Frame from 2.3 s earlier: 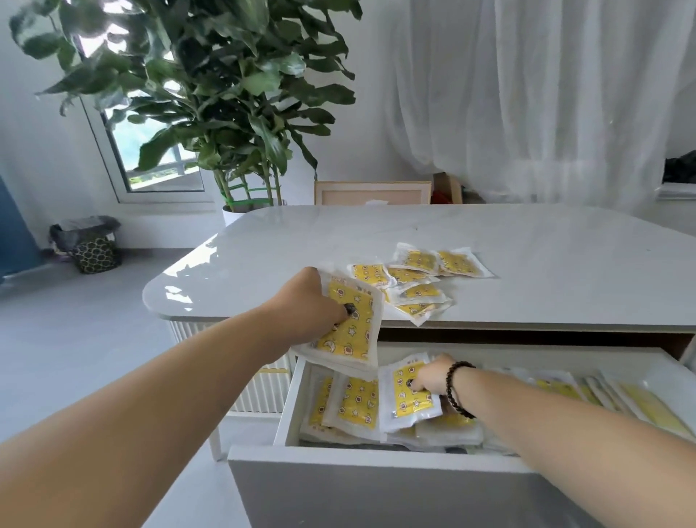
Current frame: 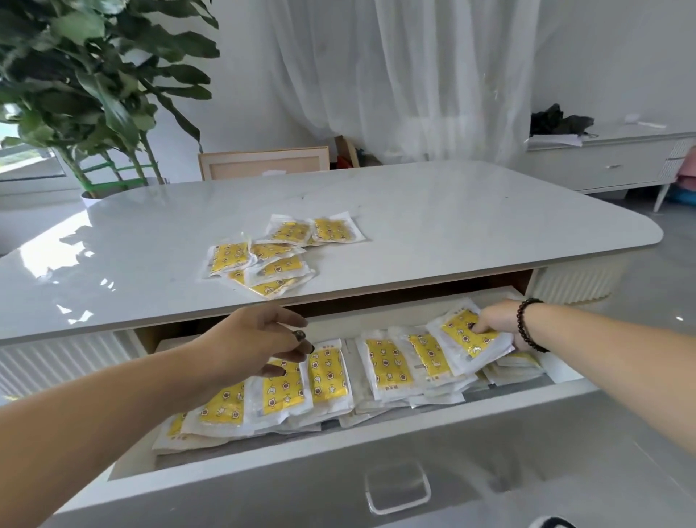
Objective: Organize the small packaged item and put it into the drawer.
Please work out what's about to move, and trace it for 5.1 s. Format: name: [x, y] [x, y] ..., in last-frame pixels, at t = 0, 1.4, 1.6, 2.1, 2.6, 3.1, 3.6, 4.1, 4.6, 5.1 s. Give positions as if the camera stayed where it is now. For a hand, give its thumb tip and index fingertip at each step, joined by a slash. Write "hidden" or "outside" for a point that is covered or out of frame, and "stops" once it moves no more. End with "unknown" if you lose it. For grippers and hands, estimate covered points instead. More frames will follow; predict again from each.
yellow patterned packet: [469, 333] hidden hidden [465, 349] stops
yellow patterned packet: [229, 257] [229, 257] [224, 256] [211, 253] [204, 243] [236, 268] [161, 261] [136, 260] [169, 261] [135, 256]
yellow patterned packet: [334, 229] [334, 229] [330, 225] [345, 226] [329, 195] [281, 253] [171, 248] [142, 251] [175, 253] [143, 248]
pair of yellow patterned packets: [276, 260] [276, 260] [276, 260] [276, 260] [276, 260] [276, 260] [276, 260] [259, 257] stops
left hand: [298, 337]/[309, 326] [272, 254]/[244, 235] [249, 241]/[212, 242] [241, 259]/[206, 254] [195, 244]/[197, 243] [207, 226]/[262, 243] [153, 253]/[157, 248] [118, 249]/[71, 209] [148, 248]/[164, 217] [109, 245]/[127, 211]
right hand: [470, 329]/[474, 328] [327, 242]/[339, 226] [319, 224]/[354, 218] [328, 238]/[359, 224] [329, 207]/[329, 199] [269, 257]/[283, 241] [284, 230]/[282, 243] [280, 255]/[264, 247] [254, 257]/[256, 250] [280, 258]/[259, 257]

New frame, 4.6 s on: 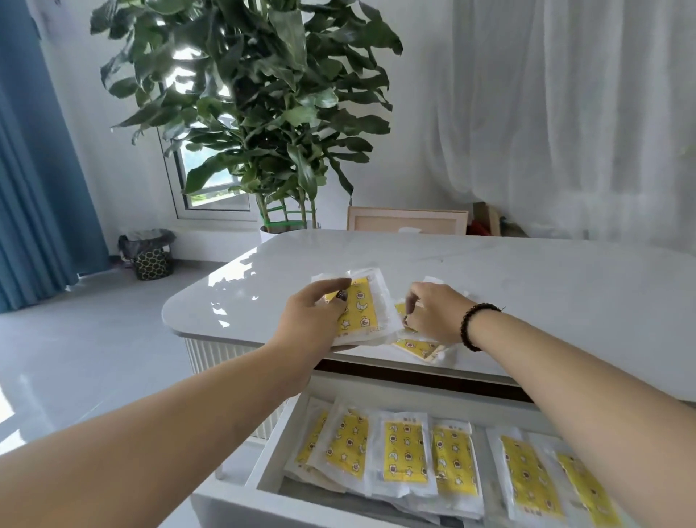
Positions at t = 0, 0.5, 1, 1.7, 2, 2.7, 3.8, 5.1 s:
yellow patterned packet: [348, 311] [328, 303] [365, 347] [391, 383] [382, 372] [407, 387] [363, 301] [343, 314]
yellow patterned packet: [355, 306] [335, 298] [371, 341] hidden hidden hidden [364, 298] [345, 312]
pair of yellow patterned packets: [411, 318] [411, 318] [426, 263] [441, 389] [462, 351] [471, 367] [526, 306] [492, 459]
left hand: [337, 298]/[354, 275] [315, 291]/[332, 267] [356, 332]/[377, 335] [414, 321]/[413, 355] [391, 307]/[392, 336] [435, 355]/[444, 370] [353, 316]/[338, 258] [341, 317]/[306, 272]
right hand: [404, 317]/[406, 311] [430, 325]/[408, 319] [475, 257]/[477, 265] [437, 399]/[460, 342] [483, 362]/[506, 364] [474, 354]/[481, 343] [534, 305]/[541, 301] [485, 449]/[505, 421]

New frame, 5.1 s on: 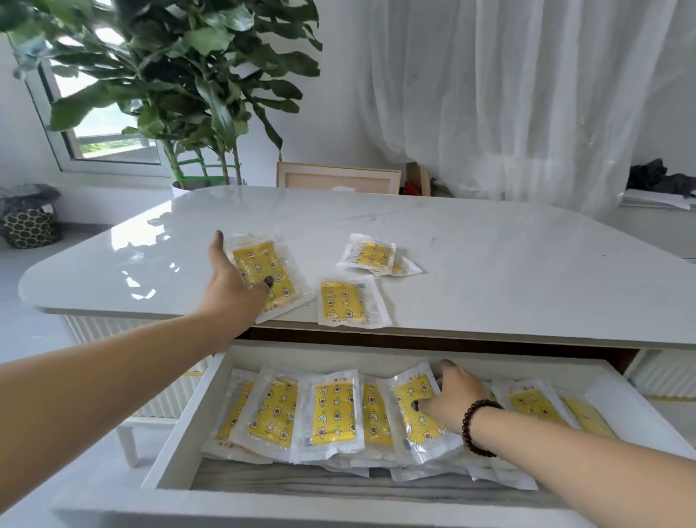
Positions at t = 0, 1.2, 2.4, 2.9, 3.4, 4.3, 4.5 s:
yellow patterned packet: [264, 275] [257, 351] [241, 407] [236, 422] stops
yellow patterned packet: [266, 273] [260, 347] [242, 405] [238, 419] stops
yellow patterned packet: [348, 302] [348, 302] [348, 302] [348, 302] [349, 301] [313, 290] [340, 269]
pair of yellow patterned packets: [374, 256] [374, 256] [374, 256] [374, 256] [371, 255] [403, 245] [425, 281]
left hand: [261, 279]/[216, 227] [232, 341]/[228, 365] [213, 321]/[218, 301] [219, 316]/[227, 298] [334, 287]/[311, 285] [299, 296]/[292, 277] [354, 284]/[350, 252]
right hand: [412, 400]/[431, 371] [267, 354]/[275, 355] [261, 389]/[273, 377] [321, 289]/[320, 293] [376, 242]/[417, 255] [408, 265]/[403, 251] [424, 308]/[435, 290]

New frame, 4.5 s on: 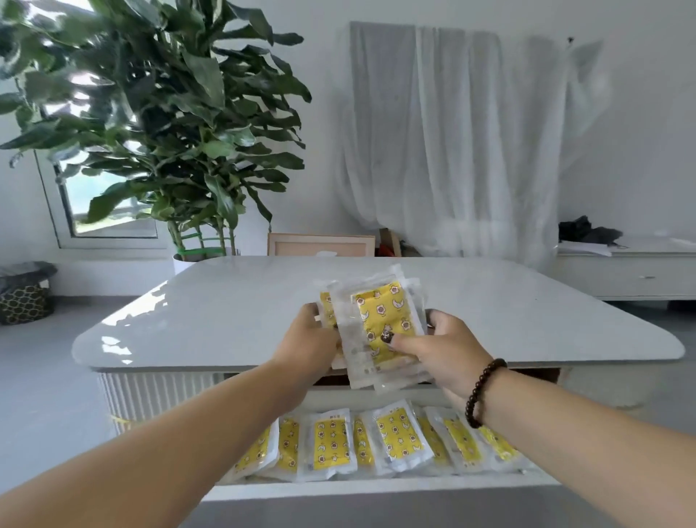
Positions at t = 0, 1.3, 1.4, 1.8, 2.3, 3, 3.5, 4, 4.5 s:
yellow patterned packet: [332, 321] [387, 430] [384, 425] [365, 368] [372, 383] [375, 368] [385, 356] [375, 390] [274, 423]
pair of yellow patterned packets: [384, 324] [427, 357] [435, 341] [435, 357] [417, 380] [410, 428] [410, 414] [384, 330] [411, 365]
left hand: [341, 330]/[338, 310] [382, 429]/[391, 403] [378, 426]/[383, 403] [357, 372]/[352, 356] [370, 378]/[369, 368] [372, 367]/[363, 362] [355, 351]/[383, 367] [363, 377]/[369, 358] [250, 432]/[258, 417]
right hand: [384, 341]/[391, 330] [401, 348]/[433, 355] [425, 322]/[439, 332] [441, 346]/[438, 342] [423, 365]/[420, 362] [382, 364]/[389, 383] [399, 361]/[400, 370] [398, 342]/[397, 344] [430, 369]/[432, 373]

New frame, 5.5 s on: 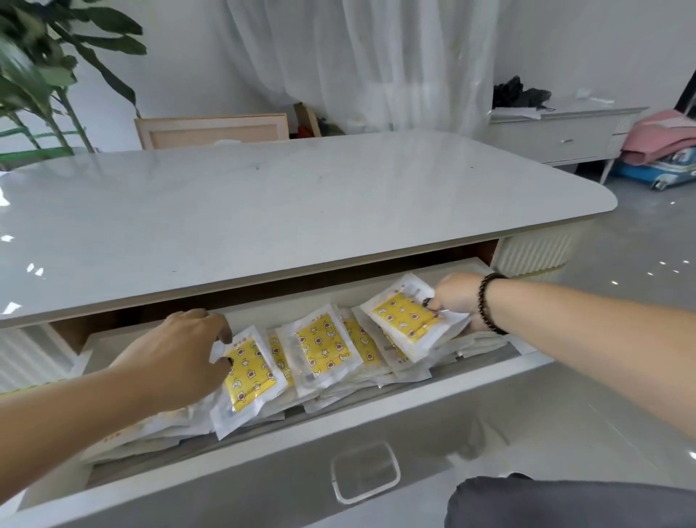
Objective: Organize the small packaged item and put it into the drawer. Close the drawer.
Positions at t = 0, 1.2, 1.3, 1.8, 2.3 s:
white drawer: [315, 419] [315, 419] [315, 419] [300, 430] [301, 371]
pair of yellow patterned packets: [407, 316] [429, 322] [428, 323] hidden hidden
left hand: [236, 345]/[239, 325] [253, 377]/[257, 369] [258, 405]/[268, 387] [179, 527]/[203, 461] [188, 397]/[217, 342]
right hand: [424, 290]/[428, 302] [445, 322]/[437, 309] [434, 318]/[427, 308] [390, 439]/[384, 402] [358, 339]/[341, 301]

